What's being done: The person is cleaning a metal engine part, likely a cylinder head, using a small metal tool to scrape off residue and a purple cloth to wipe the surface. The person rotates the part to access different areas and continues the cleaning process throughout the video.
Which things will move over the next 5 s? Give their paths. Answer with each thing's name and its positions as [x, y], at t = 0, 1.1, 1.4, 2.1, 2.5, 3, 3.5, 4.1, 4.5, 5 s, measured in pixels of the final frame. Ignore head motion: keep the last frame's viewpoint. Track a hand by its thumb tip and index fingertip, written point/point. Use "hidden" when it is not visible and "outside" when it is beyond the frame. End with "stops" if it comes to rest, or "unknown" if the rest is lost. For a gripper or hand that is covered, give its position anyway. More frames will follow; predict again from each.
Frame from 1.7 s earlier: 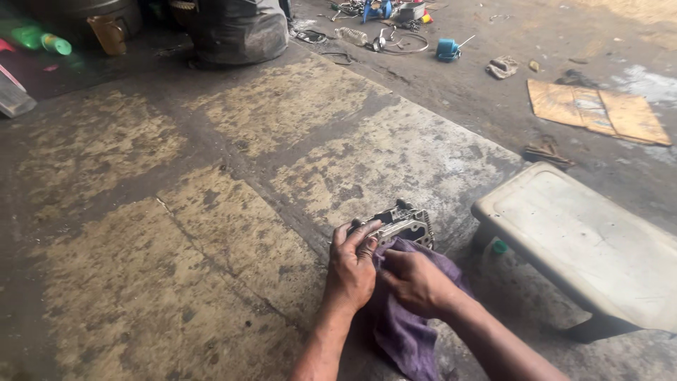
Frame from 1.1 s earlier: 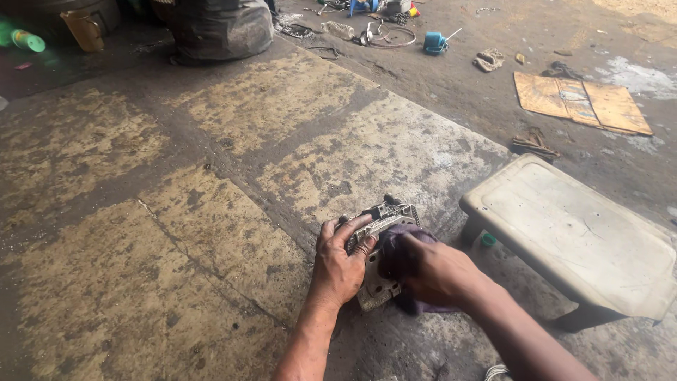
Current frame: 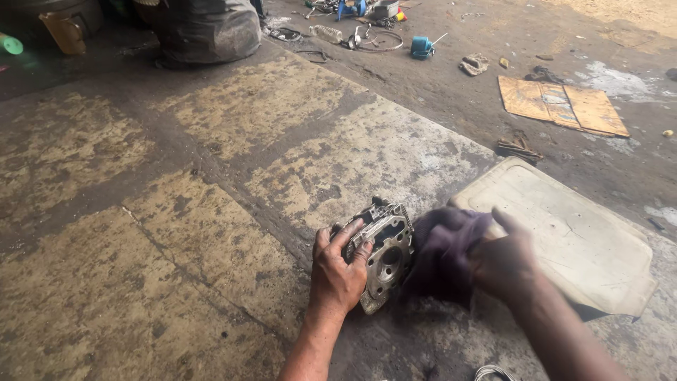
metal cylinder head: [381, 254] [380, 251] [377, 239] [380, 240] [387, 241] [388, 242] [390, 259] [382, 242] [388, 255] [387, 254]
purple cloth: [444, 257] [439, 274] [402, 269] [405, 270] [408, 292] [405, 322] [441, 316] [398, 251] [408, 273] [416, 275]
left hand: [370, 244]/[361, 224] [374, 252]/[364, 222] [375, 251]/[366, 221] [378, 252]/[373, 224] [374, 246]/[371, 221] [377, 249]/[378, 225] stops
right hand: [451, 248]/[442, 246] [456, 248]/[462, 265] [401, 271]/[390, 240] [410, 275]/[405, 266] [415, 271]/[396, 252] [381, 310]/[398, 302] [446, 300]/[443, 281] [401, 253]/[411, 221] [411, 287]/[412, 270] [411, 285]/[423, 266]

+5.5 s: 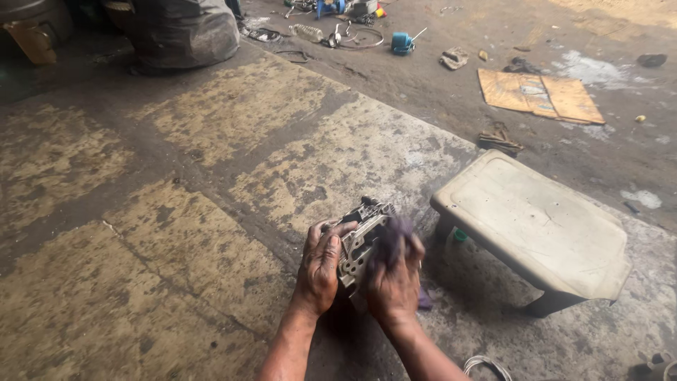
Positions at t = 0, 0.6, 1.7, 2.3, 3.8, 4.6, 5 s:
metal cylinder head: [362, 246] [365, 236] [366, 248] [363, 250] [363, 238] [369, 250] [345, 264]
purple cloth: [398, 254] [372, 285] [418, 261] [416, 246] [377, 269] [370, 314] [416, 343]
left hand: [329, 237]/[351, 226] [327, 243]/[346, 228] [327, 238]/[342, 225] [333, 239]/[339, 226] [345, 242]/[340, 220] [339, 240]/[340, 225] [319, 252]/[320, 233]
right hand: [381, 258]/[398, 229] [348, 298]/[356, 251] [401, 264]/[429, 231] [399, 276]/[429, 243] [358, 306]/[375, 269] [379, 322]/[373, 316] [434, 361]/[430, 355]

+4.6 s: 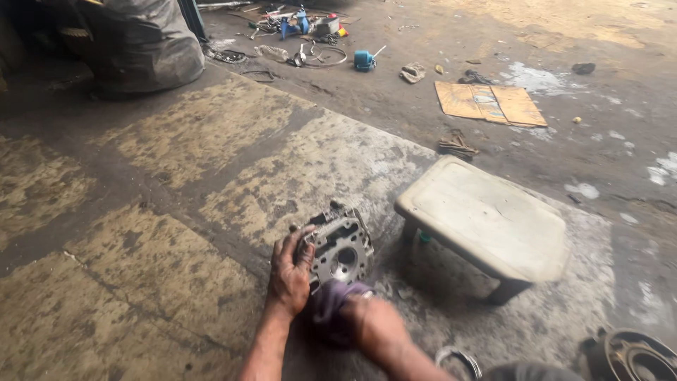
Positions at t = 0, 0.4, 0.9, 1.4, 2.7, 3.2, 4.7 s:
metal cylinder head: [338, 250] [316, 265] [307, 264] [312, 263] [326, 259] [327, 264] [309, 271]
purple cloth: [336, 307] [382, 327] [377, 333] stops
flat metal scraper blade: outside outside [328, 325] [320, 256] [330, 262] [349, 255] [345, 240]
left hand: [309, 243]/[310, 228] [290, 256]/[291, 238] [281, 260]/[289, 238] [295, 262]/[305, 241] [315, 258]/[323, 237] [315, 262]/[322, 240] [308, 262]/[300, 218]
right hand: [354, 318]/[348, 314] [407, 349]/[404, 344] [341, 349]/[340, 346] [328, 252]/[328, 252] [335, 268]/[344, 264] [350, 257]/[348, 271] [366, 244]/[357, 241]

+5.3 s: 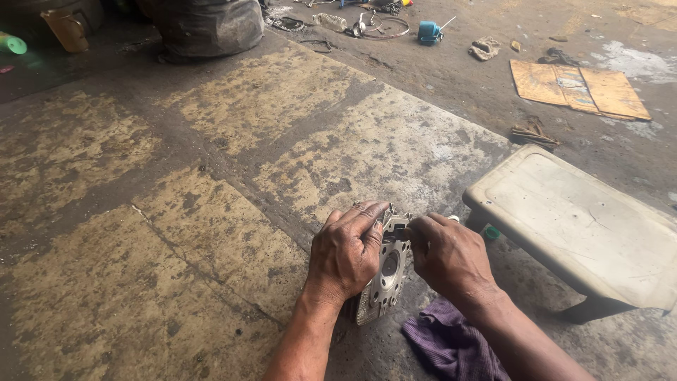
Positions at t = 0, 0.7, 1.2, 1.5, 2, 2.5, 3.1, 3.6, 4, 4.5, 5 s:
metal cylinder head: [383, 265] [384, 263] [387, 262] [387, 265] [388, 267] [391, 269] [394, 274] [394, 272] [382, 268] [383, 268] [410, 261]
flat metal scraper blade: [403, 233] [402, 235] [406, 236] [403, 242] [405, 249] [401, 254] [403, 260] [409, 259] [441, 241] [418, 247] [427, 261]
left hand: [373, 222]/[381, 205] [373, 225]/[383, 206] [375, 226]/[388, 205] [383, 231]/[395, 212] [385, 233]/[397, 216] [388, 244]/[400, 228] [390, 249]/[404, 229] [394, 254]/[407, 236] [372, 241]/[383, 221] [370, 244]/[379, 221] [407, 264]/[415, 244]
right hand: [412, 234]/[417, 237] [410, 233]/[413, 241] [421, 239]/[418, 236] [412, 245]/[415, 250] [409, 245]/[404, 249] [408, 255]/[408, 264] [408, 264]/[406, 260] [415, 252]/[413, 253] [458, 256]/[444, 244] [434, 245]/[430, 242] [443, 273]/[444, 274]

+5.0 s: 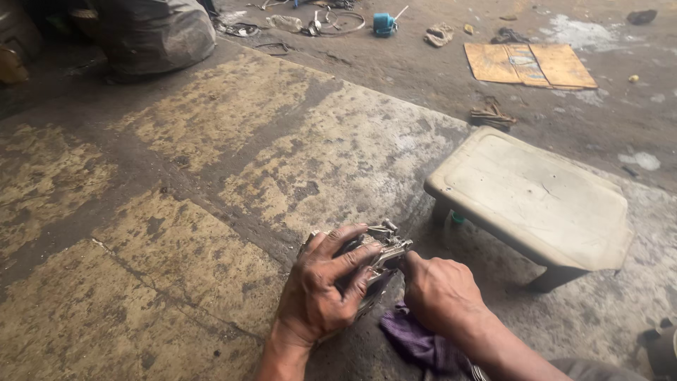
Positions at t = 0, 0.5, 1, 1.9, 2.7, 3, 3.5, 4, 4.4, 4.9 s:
metal cylinder head: [370, 267] [375, 270] [375, 272] [352, 273] [349, 270] [345, 271] [340, 275] [320, 278] [312, 283] [315, 277]
flat metal scraper blade: [396, 261] [392, 264] [399, 260] [422, 263] [399, 261] [366, 263] [374, 261] [368, 256] [310, 262] [307, 254]
left hand: [368, 270]/[374, 249] [368, 267]/[376, 245] [367, 269]/[371, 246] [349, 251]/[327, 233] [340, 244]/[326, 228] [336, 241]/[321, 229] [327, 251]/[318, 234] [274, 256]/[276, 247] stops
right hand: [411, 271]/[414, 271] [395, 272]/[396, 271] [408, 266]/[403, 260] [436, 279]/[430, 270] [414, 256]/[411, 265] [377, 265]/[374, 270] [381, 260]/[373, 256] [379, 247]/[373, 246] [329, 264]/[310, 251] [345, 251]/[322, 244]

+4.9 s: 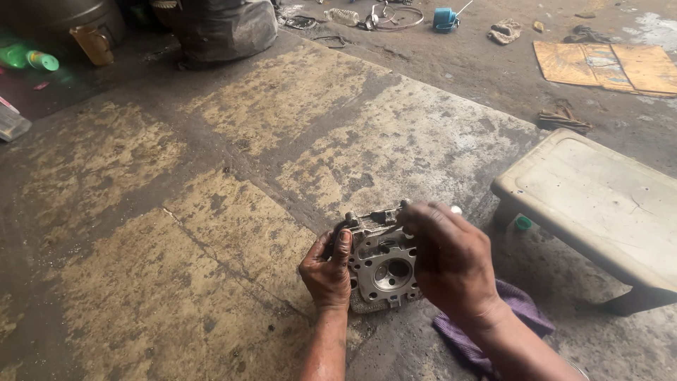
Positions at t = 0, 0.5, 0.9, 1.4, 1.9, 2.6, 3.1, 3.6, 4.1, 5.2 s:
flat metal scraper blade: [387, 233] [384, 240] [391, 240] [391, 236] [390, 239] [388, 237] [378, 236] [375, 245] [382, 238] [388, 234]
right hand: [425, 234]/[404, 224] [394, 254]/[384, 230] [388, 252]/[392, 232] [412, 237]/[399, 228] [392, 259]/[395, 235] [390, 267]/[398, 234] [390, 259]/[394, 232] [401, 247]/[382, 240] [399, 249]/[385, 224] [397, 245]/[402, 231]

